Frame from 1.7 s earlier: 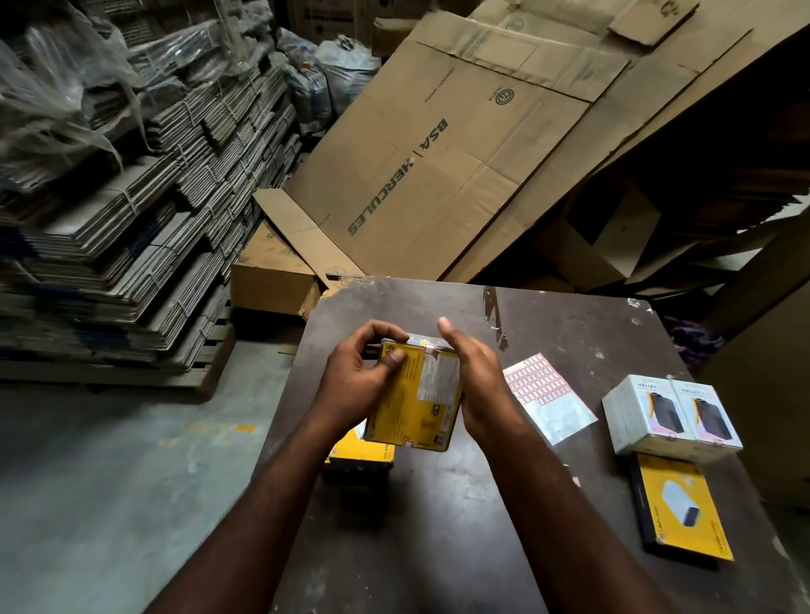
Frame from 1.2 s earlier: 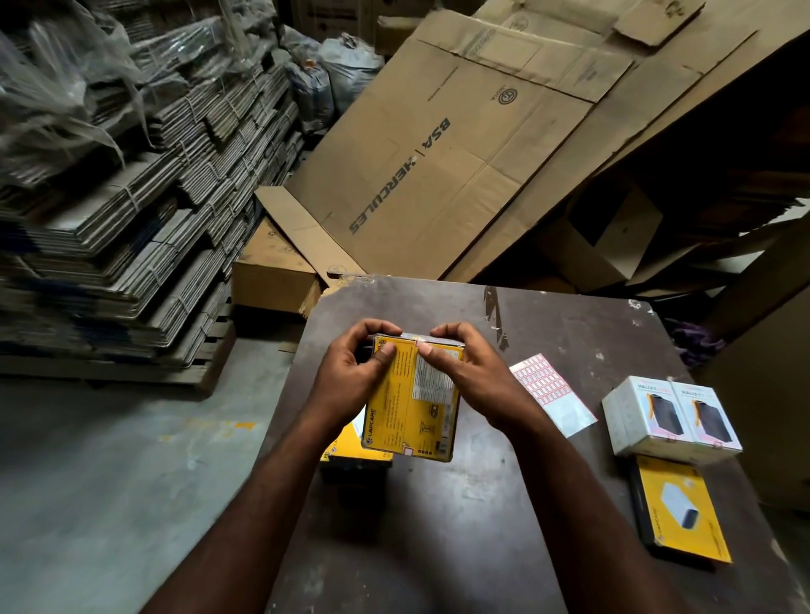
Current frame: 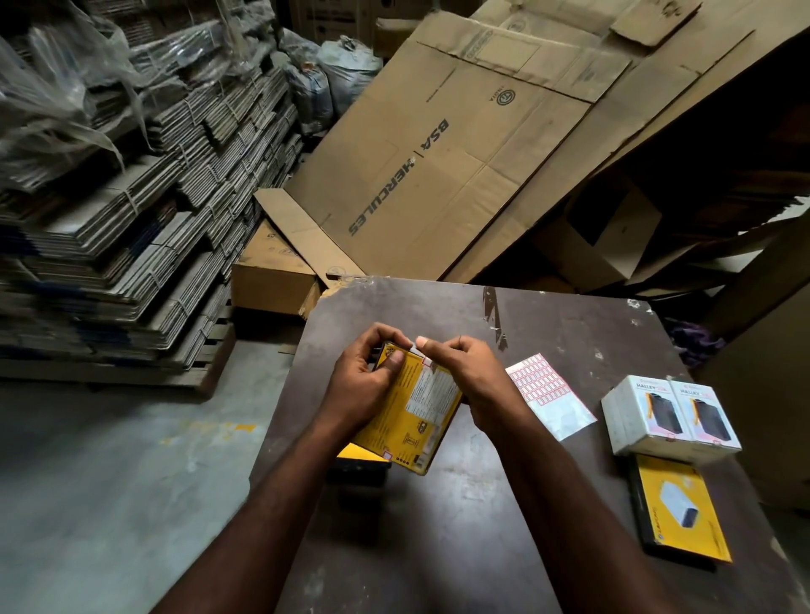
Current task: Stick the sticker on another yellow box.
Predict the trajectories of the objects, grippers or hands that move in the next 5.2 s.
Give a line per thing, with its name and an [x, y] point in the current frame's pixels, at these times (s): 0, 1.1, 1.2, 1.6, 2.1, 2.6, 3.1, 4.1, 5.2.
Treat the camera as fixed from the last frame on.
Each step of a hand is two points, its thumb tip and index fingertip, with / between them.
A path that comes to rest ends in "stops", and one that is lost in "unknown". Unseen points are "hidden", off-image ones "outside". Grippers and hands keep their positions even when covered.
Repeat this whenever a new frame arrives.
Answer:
yellow product box: [409, 408] [403, 357] [409, 353] [417, 350] [413, 356] [413, 373] [413, 376] [416, 394] [418, 393]
left hand: [400, 347]/[405, 348] [378, 344]/[359, 323] [382, 350]/[377, 321] [407, 387]/[409, 342] [405, 375]/[400, 339] [405, 391]/[406, 358] [404, 397]/[406, 368] [410, 410]/[411, 376] [406, 407]/[412, 372]
right hand: [417, 337]/[431, 356] [416, 349]/[412, 354] [426, 346]/[416, 353] [434, 344]/[427, 349] [419, 345]/[425, 328] [415, 359]/[417, 356] [419, 366]/[424, 358] [439, 364]/[440, 370] [431, 362]/[430, 373]

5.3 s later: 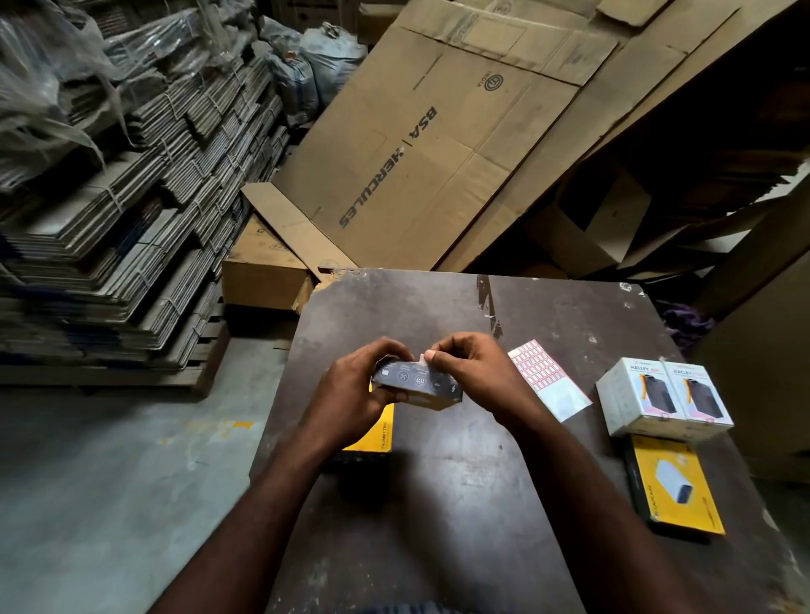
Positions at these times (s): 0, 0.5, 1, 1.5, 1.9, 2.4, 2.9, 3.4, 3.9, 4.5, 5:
right hand: [428, 352]/[427, 362] [429, 348]/[429, 355] [432, 353]/[432, 360] [433, 349]/[433, 358] [426, 340]/[426, 349] [423, 345]/[422, 353] [423, 349]/[422, 355] [429, 359]/[428, 359] [419, 369]/[434, 356] [427, 369]/[432, 363] [430, 378]/[436, 360]

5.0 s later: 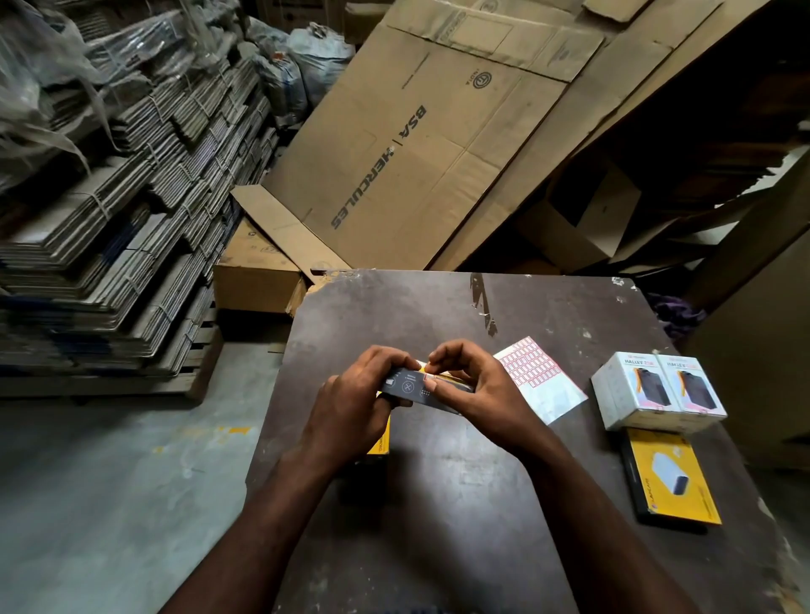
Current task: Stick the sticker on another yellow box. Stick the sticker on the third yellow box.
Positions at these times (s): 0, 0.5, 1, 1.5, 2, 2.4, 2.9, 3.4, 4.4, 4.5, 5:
yellow product box: [423, 386] [430, 375] [436, 382] [467, 401] [546, 410] [599, 424] [656, 479] [674, 471] [685, 472] stops
yellow product box: [380, 443] [380, 443] [380, 443] [380, 443] [380, 443] [380, 443] [380, 443] [380, 443] [380, 443] [380, 443] [374, 416]
left hand: [404, 397]/[412, 366] [402, 394]/[411, 366] [413, 402]/[419, 370] [446, 420]/[449, 385] [522, 422]/[509, 372] [573, 426]/[569, 404] [625, 472]/[627, 474] [651, 467]/[647, 481] [471, 416]/[465, 397] [423, 423]/[415, 404] [336, 458]/[335, 425]
right hand: [426, 379]/[431, 361] [427, 396]/[438, 371] [436, 402]/[448, 373] [474, 414]/[483, 383] [570, 423]/[566, 387] [642, 427]/[629, 396] [695, 497]/[677, 474] [704, 483]/[698, 470] [518, 433]/[522, 418] [465, 438]/[473, 418] [369, 481]/[373, 428]

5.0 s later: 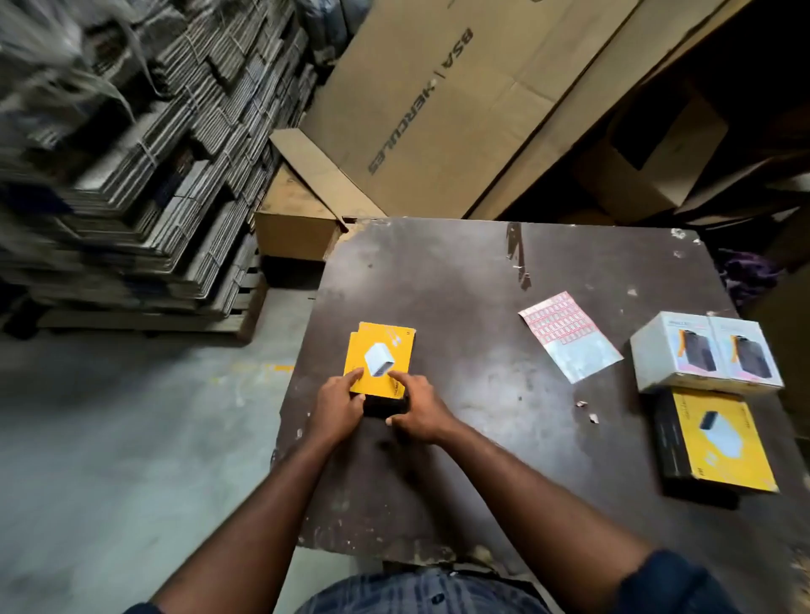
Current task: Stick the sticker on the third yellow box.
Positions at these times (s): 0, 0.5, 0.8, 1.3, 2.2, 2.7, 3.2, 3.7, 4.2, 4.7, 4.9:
yellow product box: [381, 362] [383, 344] [376, 325] [377, 314] [372, 341] [374, 345] [378, 343] [379, 343] [380, 342] [382, 334] [384, 335]
left hand: [358, 399]/[358, 369] [363, 357]/[355, 321] [367, 301]/[352, 281] [361, 267]/[348, 255] [359, 275]/[365, 281] [362, 276]/[366, 284] [365, 273]/[369, 281] [365, 273]/[371, 280] [369, 273]/[373, 277] [364, 267]/[369, 268] [360, 268]/[366, 269]
right hand: [387, 422]/[394, 374] [405, 357]/[394, 330] [384, 321]/[389, 291] [382, 283]/[377, 257] [380, 279]/[380, 279] [385, 277]/[381, 281] [386, 278]/[384, 277] [383, 282]/[385, 278] [385, 285]/[387, 277] [378, 278]/[386, 256] [377, 304]/[390, 268]

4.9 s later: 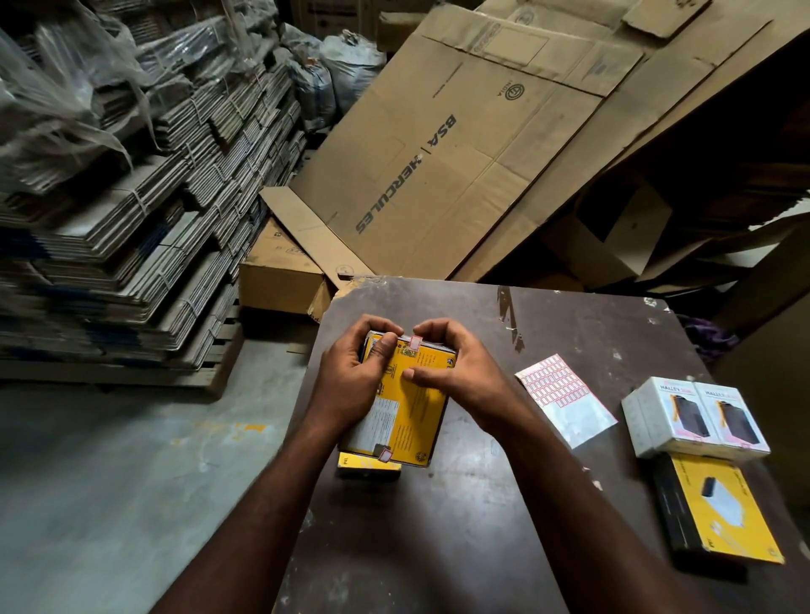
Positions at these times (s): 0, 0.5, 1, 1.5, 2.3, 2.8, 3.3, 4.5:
left hand: [389, 333]/[394, 334] [390, 331]/[396, 333] [397, 352]/[400, 350] [395, 344]/[400, 341] [401, 340]/[390, 328] [388, 324]/[373, 308] [385, 340]/[394, 326] [405, 364]/[370, 327]
right hand: [405, 370]/[415, 333] [409, 355]/[422, 325] [416, 361]/[423, 333] [413, 344]/[424, 343] [421, 334]/[430, 324] [406, 373]/[421, 326] [412, 350]/[435, 335] [411, 387]/[410, 345]

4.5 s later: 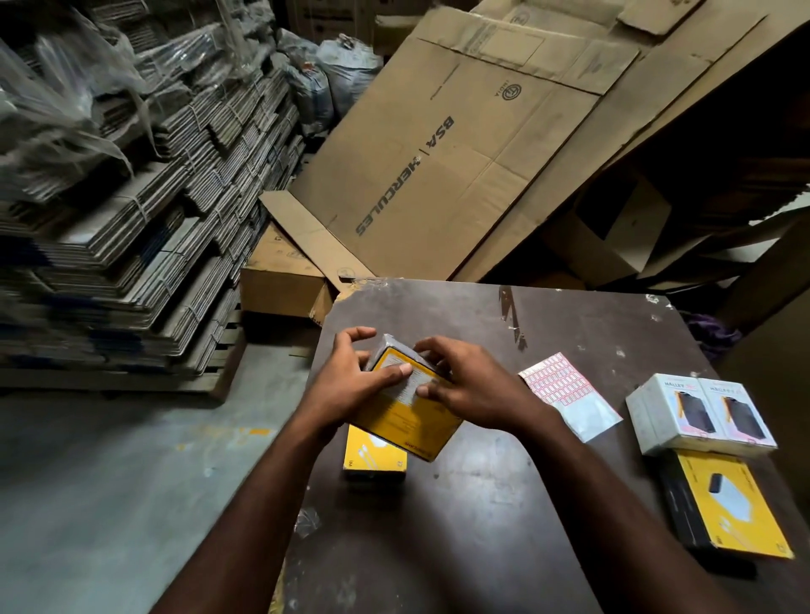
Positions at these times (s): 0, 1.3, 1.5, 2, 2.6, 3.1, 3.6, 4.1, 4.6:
yellow product box: [410, 401] [426, 392] [426, 392] [415, 392] [413, 400] [415, 396] [417, 383] stops
left hand: [409, 364]/[373, 328] [414, 358]/[410, 320] [414, 352]/[410, 330] [402, 347]/[402, 328] [406, 355]/[407, 334] [407, 352]/[408, 330] [402, 348]/[403, 327] [400, 352]/[399, 329] [406, 363]/[408, 340]
right hand: [416, 388]/[413, 346] [436, 335]/[437, 330] [442, 336]/[439, 334] [432, 343]/[433, 338] [432, 326]/[429, 339] [422, 343]/[431, 335] [419, 336]/[422, 313] [421, 340]/[428, 315] [432, 342]/[442, 327]

